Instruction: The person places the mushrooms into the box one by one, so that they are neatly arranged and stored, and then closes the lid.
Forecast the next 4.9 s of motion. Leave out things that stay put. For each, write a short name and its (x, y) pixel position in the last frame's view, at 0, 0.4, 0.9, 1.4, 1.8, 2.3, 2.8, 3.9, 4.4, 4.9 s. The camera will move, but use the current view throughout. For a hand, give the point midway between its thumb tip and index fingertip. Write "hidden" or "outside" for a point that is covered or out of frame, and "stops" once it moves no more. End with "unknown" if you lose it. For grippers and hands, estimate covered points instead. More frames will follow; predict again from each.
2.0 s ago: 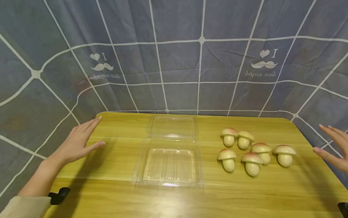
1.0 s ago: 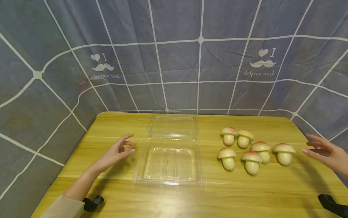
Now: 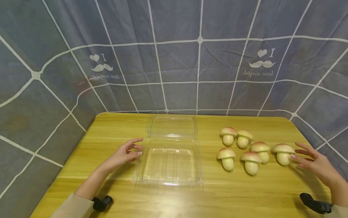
cream toy mushroom with pink-tinted cap: (283, 153) (283, 153) (283, 153) (283, 153) (283, 153) (283, 151) (284, 148) (278, 144) (273, 142) (266, 140)
right hand: (292, 148) (289, 148) (287, 148) (285, 148) (284, 150) (284, 146) (286, 144) (280, 139) (275, 137) (268, 136)

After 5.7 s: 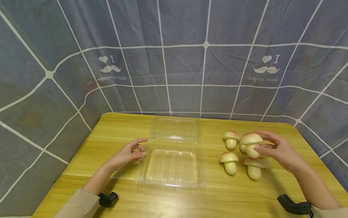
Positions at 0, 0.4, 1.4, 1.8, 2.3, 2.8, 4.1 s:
cream toy mushroom with pink-tinted cap: (252, 144) (239, 144) (211, 140) (200, 140) (186, 141) (173, 143) (159, 149)
right hand: (253, 140) (239, 141) (210, 137) (199, 135) (184, 138) (171, 140) (156, 145)

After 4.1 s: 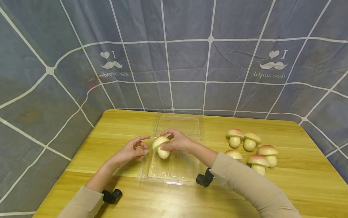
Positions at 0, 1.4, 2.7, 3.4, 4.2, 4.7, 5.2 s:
right hand: (158, 143) (158, 148) (163, 145) (173, 140) (191, 135) (202, 136) (217, 136)

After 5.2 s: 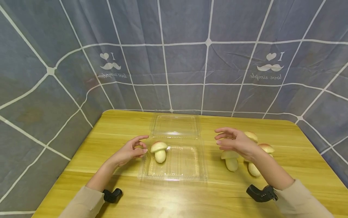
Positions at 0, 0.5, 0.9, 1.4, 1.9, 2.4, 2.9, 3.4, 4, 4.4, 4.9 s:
right hand: (215, 137) (230, 139) (244, 141) (255, 144) (268, 145) (274, 147) (278, 149) (275, 151) (270, 151) (268, 150) (267, 150)

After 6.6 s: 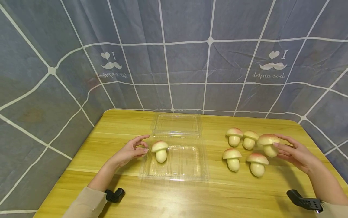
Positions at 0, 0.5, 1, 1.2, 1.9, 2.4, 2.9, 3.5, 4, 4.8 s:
cream toy mushroom with red-tinted cap: (269, 145) (263, 143) (253, 141) (249, 140) (234, 139) (226, 139) (216, 139) (200, 142) (189, 144) (176, 155)
right hand: (276, 141) (270, 139) (259, 137) (254, 137) (237, 134) (229, 134) (217, 134) (200, 136) (189, 138) (178, 146)

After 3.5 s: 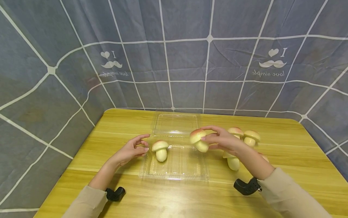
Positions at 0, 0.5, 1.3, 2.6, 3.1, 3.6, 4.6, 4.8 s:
cream toy mushroom with red-tinted cap: (200, 140) (189, 142) (176, 154) (160, 165) stops
right hand: (200, 134) (189, 136) (178, 144) (162, 158) (159, 158) (164, 155) (194, 141) (202, 140)

